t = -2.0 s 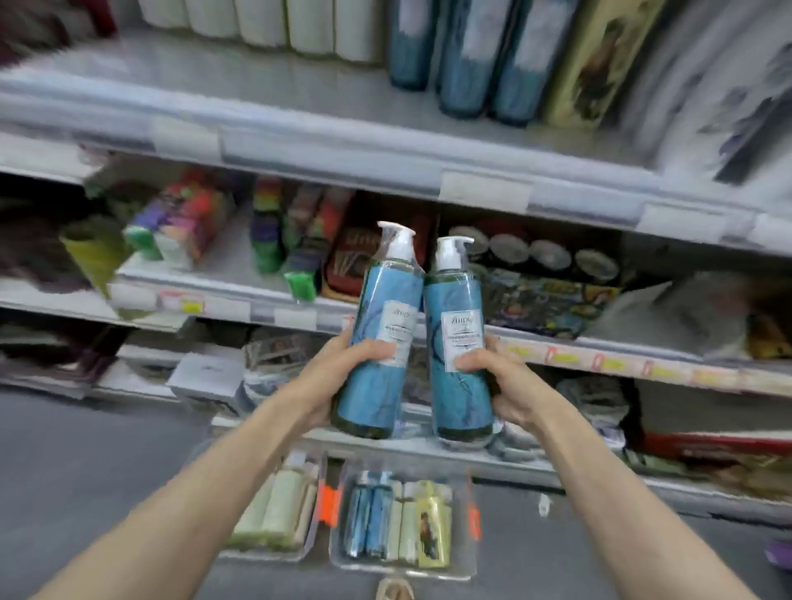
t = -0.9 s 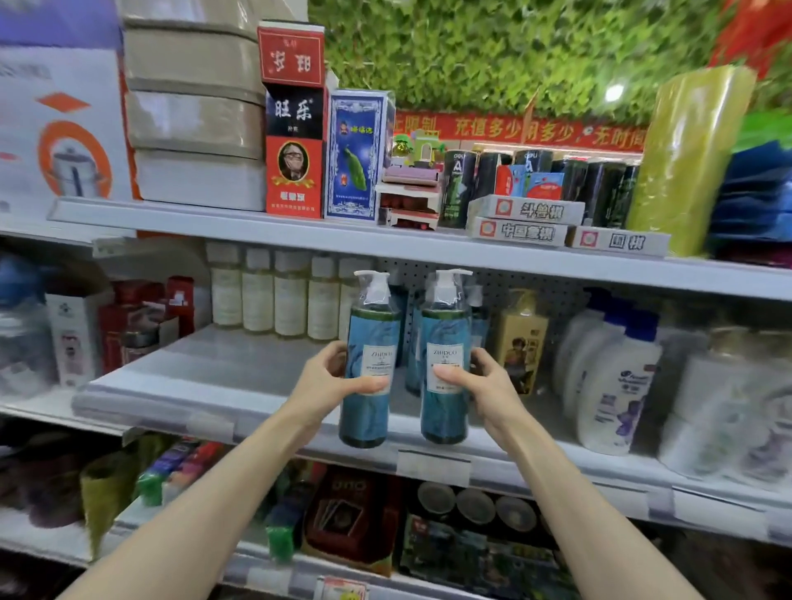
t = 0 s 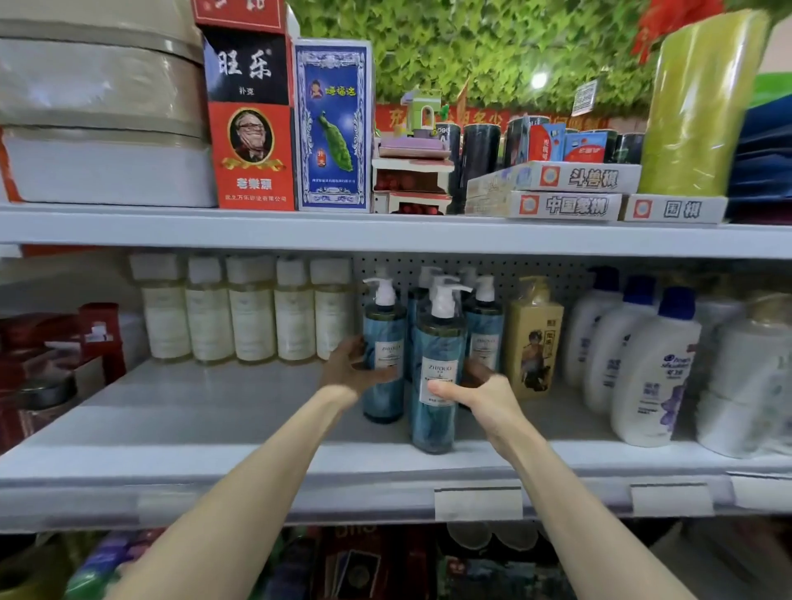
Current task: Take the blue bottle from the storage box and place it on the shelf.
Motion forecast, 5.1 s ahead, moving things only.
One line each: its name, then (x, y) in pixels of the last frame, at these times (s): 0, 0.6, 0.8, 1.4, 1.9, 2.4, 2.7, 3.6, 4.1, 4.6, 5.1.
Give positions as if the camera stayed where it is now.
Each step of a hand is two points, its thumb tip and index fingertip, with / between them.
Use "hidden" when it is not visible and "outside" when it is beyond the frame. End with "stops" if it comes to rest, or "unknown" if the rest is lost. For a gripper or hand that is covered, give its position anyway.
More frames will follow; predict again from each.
blue pump bottle: (438, 372) (411, 372) (395, 376) (390, 378) (388, 379) (383, 372) stops
left hand: (398, 375)/(370, 343) (371, 366)/(352, 346) (361, 380)/(360, 368) (382, 404)/(375, 384) (380, 405)/(374, 388) (371, 443)/(355, 416) (417, 596)/(397, 558) outside outside outside outside
right hand: (426, 384)/(439, 360) (401, 378)/(410, 356) (385, 388)/(395, 362) (391, 381)/(396, 366) (390, 387)/(398, 369) (425, 421)/(431, 404) (466, 558)/(461, 538) outside outside outside outside

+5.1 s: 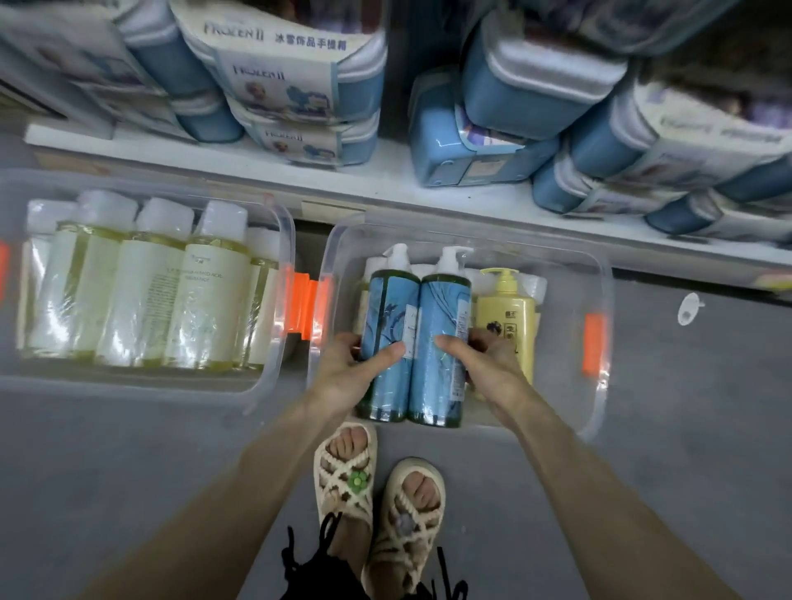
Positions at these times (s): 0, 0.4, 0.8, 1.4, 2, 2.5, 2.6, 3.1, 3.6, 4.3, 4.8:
left hand: (409, 347)/(389, 340) (549, 549)/(467, 422) unknown
right hand: (431, 337)/(445, 329) (652, 393)/(636, 351) unknown

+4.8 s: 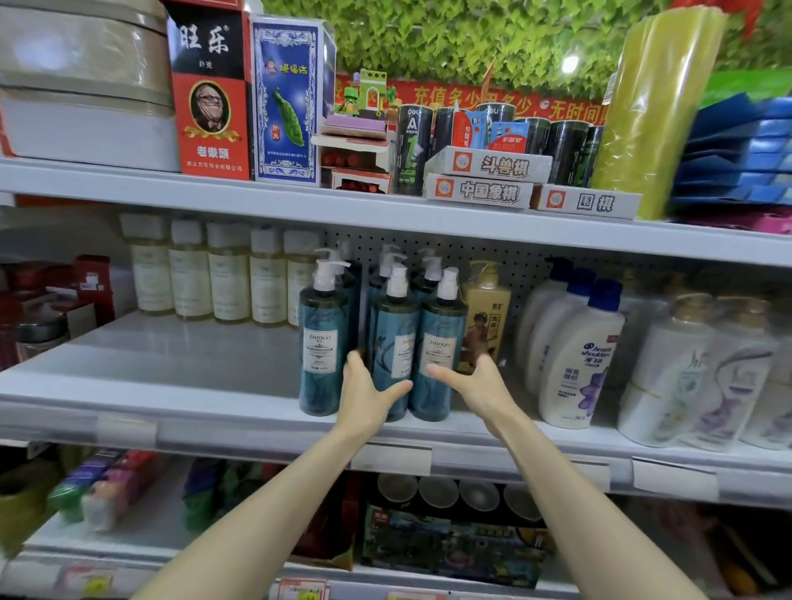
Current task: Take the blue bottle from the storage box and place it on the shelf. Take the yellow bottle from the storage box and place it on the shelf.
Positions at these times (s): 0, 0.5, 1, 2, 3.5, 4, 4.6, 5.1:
blue pump bottle: (394, 349) (390, 347) (388, 345) (387, 344) (388, 345) (385, 342) (367, 348) (367, 348)
blue pump bottle: (438, 350) (436, 349) (436, 348) (436, 350) (434, 350) (432, 348) (419, 349) (419, 349)
left hand: (410, 378)/(368, 353) (404, 384)/(364, 356) (393, 389)/(353, 358) (386, 390)/(359, 364) (383, 392)/(356, 365) (391, 392)/(350, 360) (438, 546)/(392, 503) outside
right hand: (422, 362)/(451, 345) (426, 369)/(447, 342) (422, 374)/(445, 350) (422, 379)/(450, 355) (419, 380)/(452, 357) (436, 376)/(459, 353) (486, 525)/(484, 495) outside

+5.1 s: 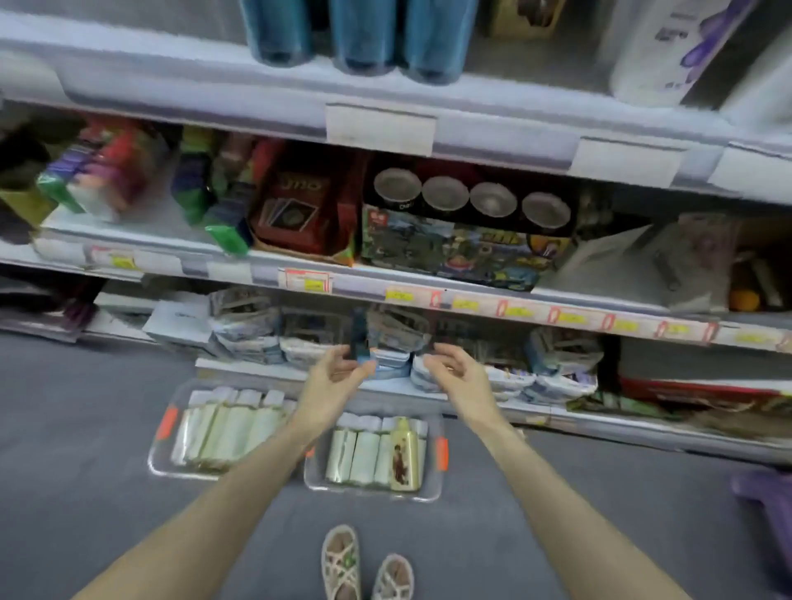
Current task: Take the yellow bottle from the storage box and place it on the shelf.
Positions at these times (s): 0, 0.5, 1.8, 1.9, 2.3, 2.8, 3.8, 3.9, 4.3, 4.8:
yellow pump bottle with a character picture: (403, 456) (403, 456) (396, 451) (395, 449) (407, 405) (504, 196) outside outside outside outside
left hand: (373, 361)/(354, 345) (374, 436)/(363, 432) (383, 454)/(377, 451) (386, 447)/(382, 444) (399, 399)/(396, 389) (490, 188)/(478, 156) outside outside outside outside
right hand: (423, 355)/(429, 344) (399, 433)/(406, 430) (394, 453)/(399, 447) (394, 451)/(399, 445) (411, 402)/(412, 391) (549, 152)/(544, 136) outside outside outside outside

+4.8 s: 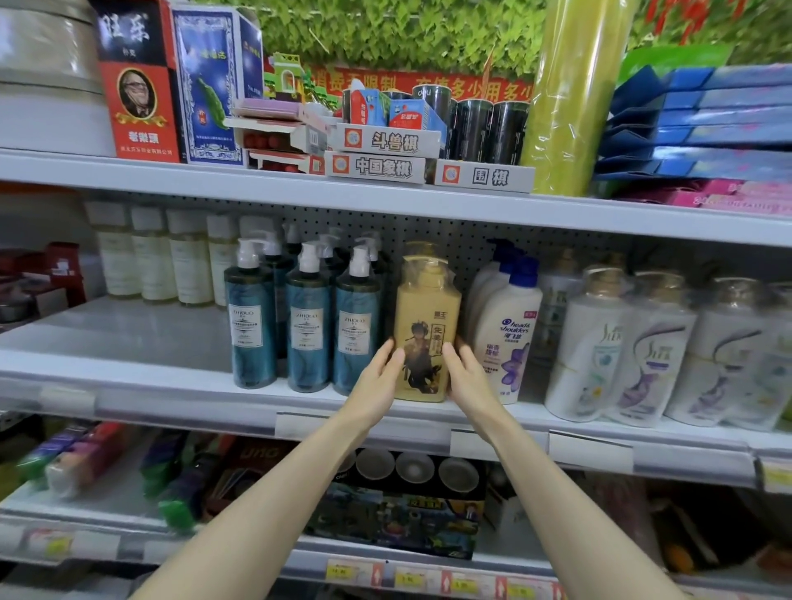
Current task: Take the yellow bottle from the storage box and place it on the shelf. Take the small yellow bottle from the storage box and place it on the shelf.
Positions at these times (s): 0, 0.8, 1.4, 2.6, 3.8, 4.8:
left hand: (402, 345)/(390, 333) (380, 344)/(377, 333) (228, 376)/(238, 344) outside outside outside
right hand: (445, 340)/(446, 336) (447, 338)/(463, 323) (325, 363)/(355, 343) outside outside outside

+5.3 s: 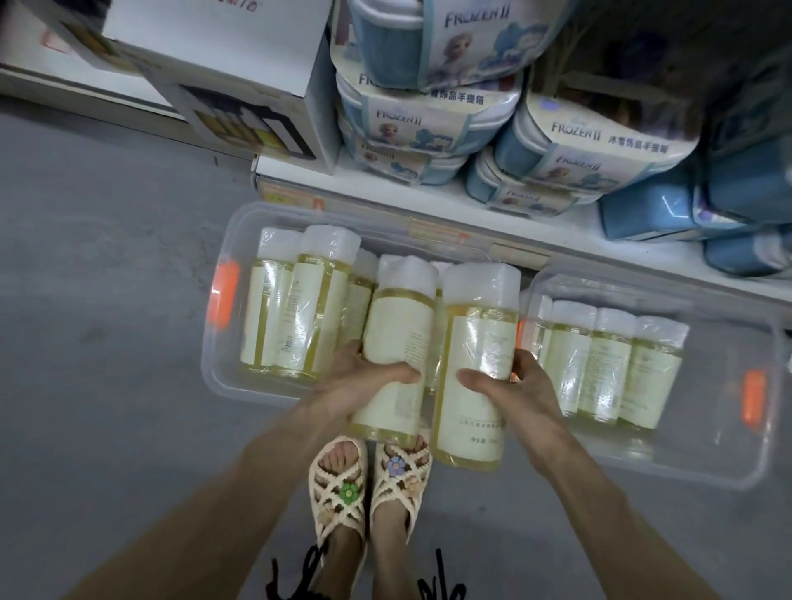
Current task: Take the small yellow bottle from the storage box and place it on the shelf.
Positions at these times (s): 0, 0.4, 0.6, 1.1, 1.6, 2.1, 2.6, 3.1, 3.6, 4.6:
pale yellow bottle with white cap: (475, 367) (543, 417) hidden hidden hidden hidden hidden hidden hidden hidden
pale yellow bottle with white cap: (396, 353) (361, 422) hidden hidden hidden hidden hidden hidden hidden hidden
left hand: (419, 380)/(391, 348) outside/(385, 386) unknown
right hand: (456, 373)/(484, 345) (567, 468)/(537, 362) unknown

